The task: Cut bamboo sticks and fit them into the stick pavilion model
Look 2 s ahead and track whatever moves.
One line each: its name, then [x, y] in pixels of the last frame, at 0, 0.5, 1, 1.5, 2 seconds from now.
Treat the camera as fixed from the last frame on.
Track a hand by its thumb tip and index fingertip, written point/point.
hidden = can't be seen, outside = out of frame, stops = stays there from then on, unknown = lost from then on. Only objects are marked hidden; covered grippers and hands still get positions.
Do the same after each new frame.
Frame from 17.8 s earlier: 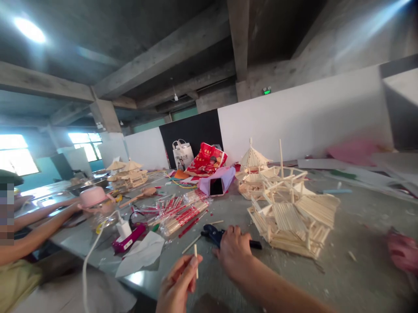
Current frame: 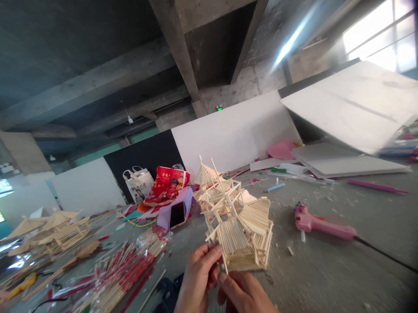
left hand: [221, 245]/[222, 258] [220, 246]/[223, 263] [221, 251]/[226, 269] [222, 251]/[226, 265] [222, 254]/[227, 262]

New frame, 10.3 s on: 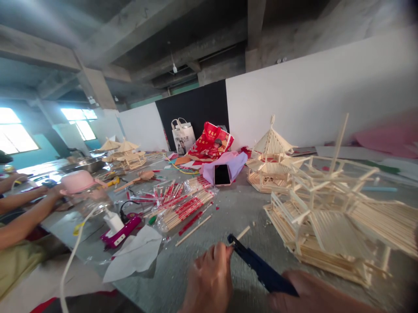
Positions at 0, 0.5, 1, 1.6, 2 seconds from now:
dark blue cutting pliers: [265, 272] [263, 270] [262, 269] [275, 283] [272, 279]
left hand: [228, 252]/[227, 261] [226, 253]/[228, 264] [226, 241]/[227, 260] [229, 237]/[224, 254] [227, 233]/[225, 252]

